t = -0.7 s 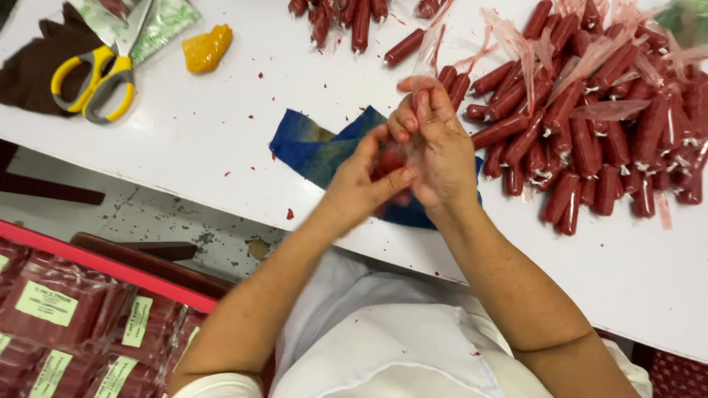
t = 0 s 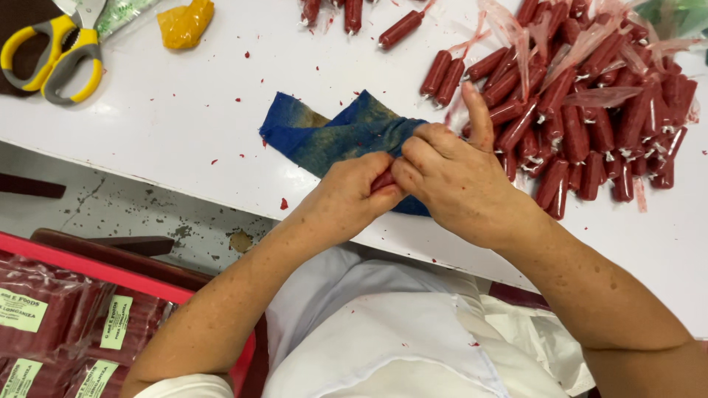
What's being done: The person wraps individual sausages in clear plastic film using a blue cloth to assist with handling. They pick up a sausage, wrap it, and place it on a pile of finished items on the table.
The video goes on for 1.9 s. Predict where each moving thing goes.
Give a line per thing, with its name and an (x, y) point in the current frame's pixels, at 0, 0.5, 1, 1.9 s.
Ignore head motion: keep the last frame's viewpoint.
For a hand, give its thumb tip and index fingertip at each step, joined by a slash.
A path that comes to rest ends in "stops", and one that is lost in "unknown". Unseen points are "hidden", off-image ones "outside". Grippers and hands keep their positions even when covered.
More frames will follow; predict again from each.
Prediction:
red sausage in clear plastic film: (383, 180) (335, 174) (279, 109) (396, 190)
left hand: (404, 186)/(377, 191) (355, 194)/(353, 176) (278, 101)/(290, 106) (363, 244)/(372, 255)
right hand: (420, 155)/(417, 173) (400, 113)/(408, 127) unknown

